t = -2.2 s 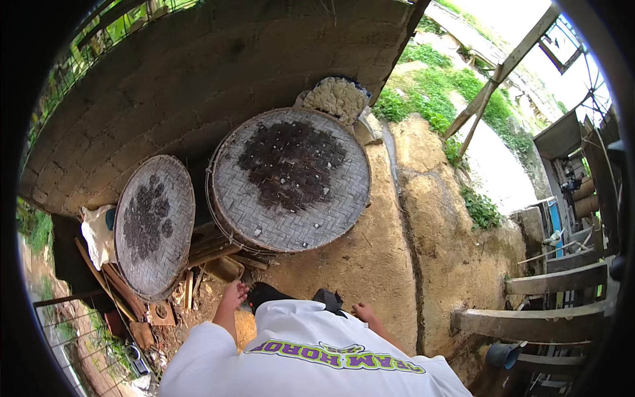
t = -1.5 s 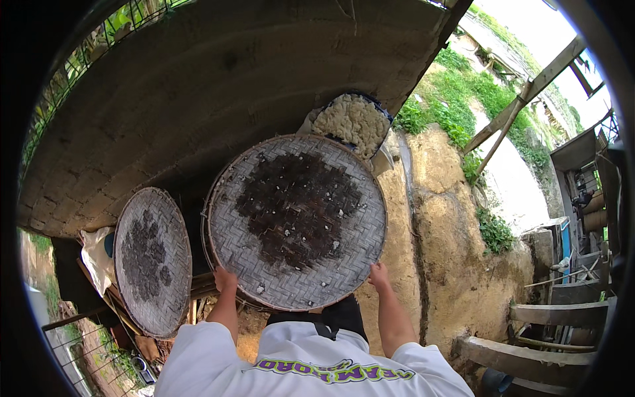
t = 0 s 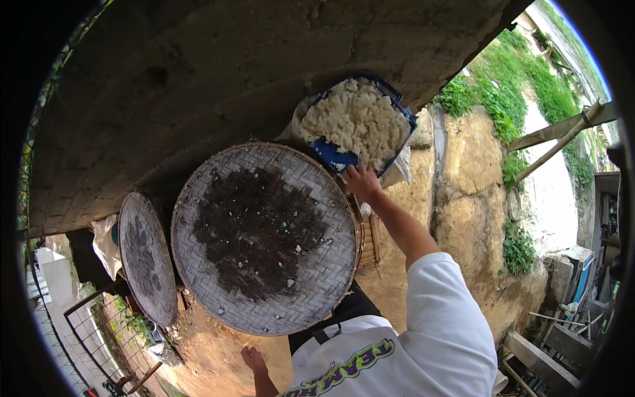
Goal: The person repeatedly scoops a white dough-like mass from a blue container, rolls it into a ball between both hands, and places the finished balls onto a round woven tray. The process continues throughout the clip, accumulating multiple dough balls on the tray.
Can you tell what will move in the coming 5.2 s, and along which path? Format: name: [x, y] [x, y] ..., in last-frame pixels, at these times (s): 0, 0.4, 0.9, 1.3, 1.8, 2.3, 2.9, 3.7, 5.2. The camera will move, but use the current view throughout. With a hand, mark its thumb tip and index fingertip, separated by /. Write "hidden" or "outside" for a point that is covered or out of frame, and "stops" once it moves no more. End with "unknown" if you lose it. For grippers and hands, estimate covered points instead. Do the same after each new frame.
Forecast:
white dough ball: hidden [365, 157] [362, 165] [364, 145] [267, 260] [272, 256] [247, 287] [238, 290] [247, 280]
left hand: [250, 349]/[245, 347] [256, 342]/[251, 340] [260, 338]/[256, 335] [270, 272]/[274, 267] [228, 265]/[241, 261] [201, 289]/[222, 272] [189, 309]/[211, 308] [196, 315]/[218, 321] [187, 308]/[209, 305]
right hand: [348, 186]/[350, 173] [358, 166]/[358, 156] [361, 171]/[360, 164] [373, 133]/[357, 131] [253, 293]/[246, 282] [227, 294]/[221, 286] [206, 348]/[199, 331] [194, 355]/[189, 344] [206, 342]/[202, 325]

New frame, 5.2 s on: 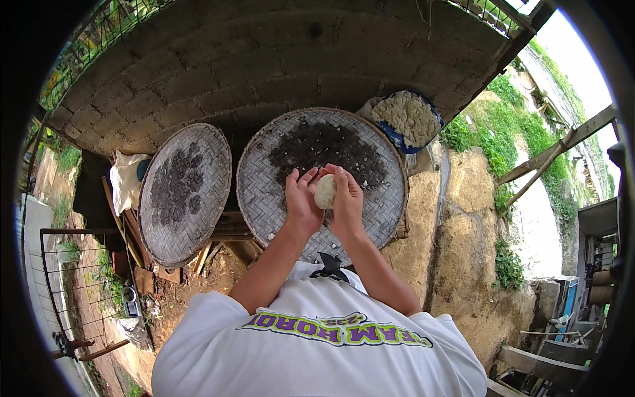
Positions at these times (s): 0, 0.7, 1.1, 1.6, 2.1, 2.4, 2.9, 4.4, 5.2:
white dough ball: [325, 193] [321, 199] [311, 221] [367, 214] [370, 201] stops
white dough ball: hidden hidden hidden hidden hidden hidden hidden [405, 150] [420, 130]
left hand: [294, 170]/[321, 170] [300, 175]/[329, 176] [295, 194]/[316, 194] [237, 244]/[245, 246] [241, 270]/[245, 273] [259, 271]/[259, 275] [296, 304]/[293, 307] [306, 295]/[304, 297] [329, 202]/[327, 204]
right hand: [336, 174]/[325, 170] [319, 186]/[319, 177] [307, 223]/[313, 204] [359, 212]/[368, 209] [360, 207]/[375, 193] [360, 208]/[370, 192] [398, 134]/[404, 126] [399, 160]/[396, 152] [428, 125]/[420, 126]

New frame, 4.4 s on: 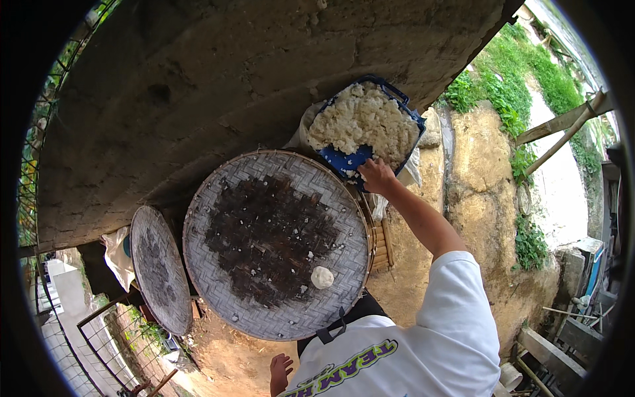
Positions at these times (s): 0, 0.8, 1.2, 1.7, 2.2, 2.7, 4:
white dough ball: [374, 167] [387, 144] [295, 248] [242, 324] [237, 355] [225, 352] [225, 362]
left hand: [281, 356]/[283, 354] [271, 291]/[273, 285] [261, 253]/[280, 238] [234, 297]/[248, 292] [225, 326]/[239, 329] [207, 327]/[230, 328] [202, 336]/[221, 343]
right hand: [366, 184]/[362, 173] [396, 136]/[387, 134] [314, 237]/[297, 227] [229, 341]/[223, 329] [223, 363]/[215, 352] [221, 367]/[214, 351] [217, 370]/[218, 362]

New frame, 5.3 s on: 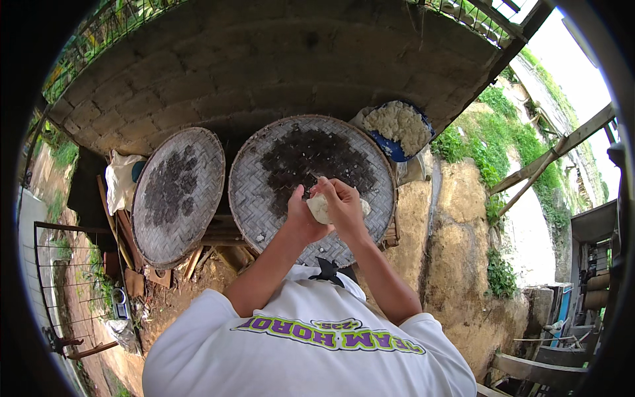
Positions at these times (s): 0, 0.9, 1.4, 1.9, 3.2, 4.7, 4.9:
white dough ball: [320, 208] [315, 214] [299, 228] [303, 226] [335, 219] stops
left hand: [306, 180]/[333, 182] [293, 191]/[323, 190] [287, 195]/[317, 196] [292, 201]/[318, 204] [258, 289]/[257, 293] [291, 298]/[289, 305] [292, 300]/[289, 306]
right hand: [323, 186]/[311, 190] [326, 194]/[314, 192] [310, 210]/[308, 201] [298, 223]/[303, 208] [374, 164]/[379, 155] [390, 155]/[391, 149] [393, 148]/[393, 141]

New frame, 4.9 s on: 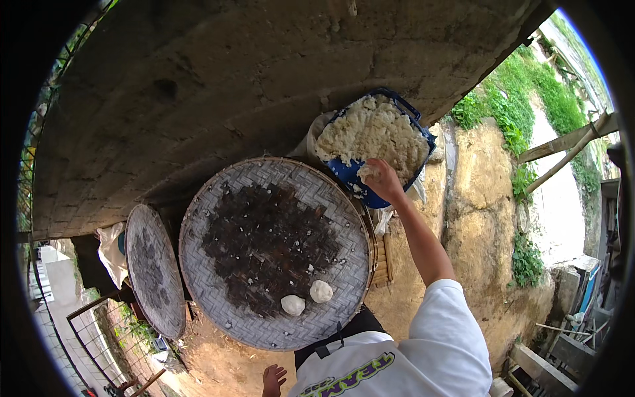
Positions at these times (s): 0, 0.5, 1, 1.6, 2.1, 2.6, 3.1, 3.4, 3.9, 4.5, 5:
white dough ball: [368, 173] [365, 173] [367, 165] [372, 164] [372, 162] [365, 166] [375, 161] [360, 190] [263, 345] [257, 379] outside
left hand: [273, 366]/[275, 365] [274, 367]/[277, 366] [276, 365]/[277, 364] [277, 364]/[279, 363] [277, 364]/[280, 363] [276, 361]/[278, 359] [260, 349]/[265, 346] [262, 298]/[270, 289] [247, 314]/[270, 308] [229, 348]/[253, 344] [247, 376]/[267, 371]
right hand: [368, 177]/[368, 164] [360, 167]/[364, 150] [361, 174]/[369, 153] [367, 154]/[370, 154] [361, 152]/[374, 144] [355, 165]/[365, 154] [370, 151]/[372, 151] [376, 176]/[362, 173] [257, 351]/[256, 331] [249, 388]/[247, 373] outside/[272, 395]

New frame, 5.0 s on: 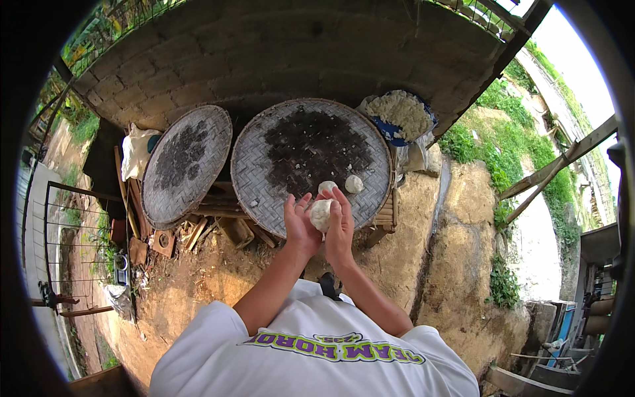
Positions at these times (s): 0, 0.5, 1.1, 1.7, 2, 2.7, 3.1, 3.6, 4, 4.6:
white dough ball: [321, 214] [303, 227] [301, 198] [289, 161] [292, 153] [292, 156] [311, 174] [301, 192] stops
left hand: [292, 195]/[315, 192] [286, 202]/[313, 199] [282, 173]/[305, 175] [287, 146]/[307, 144] [281, 133]/[300, 131] [287, 133]/[309, 140] [266, 157]/[279, 165] [220, 194]/[231, 198] [254, 184]/[262, 191] [271, 207]/[277, 215]
right hand: [332, 206]/[326, 194] [318, 218]/[317, 205] [295, 189]/[294, 179] [303, 154]/[309, 145] [312, 144]/[307, 138] [279, 163]/[289, 145] [310, 169]/[314, 166] [301, 212]/[298, 190] [326, 186]/[334, 171] [396, 135]/[408, 132]

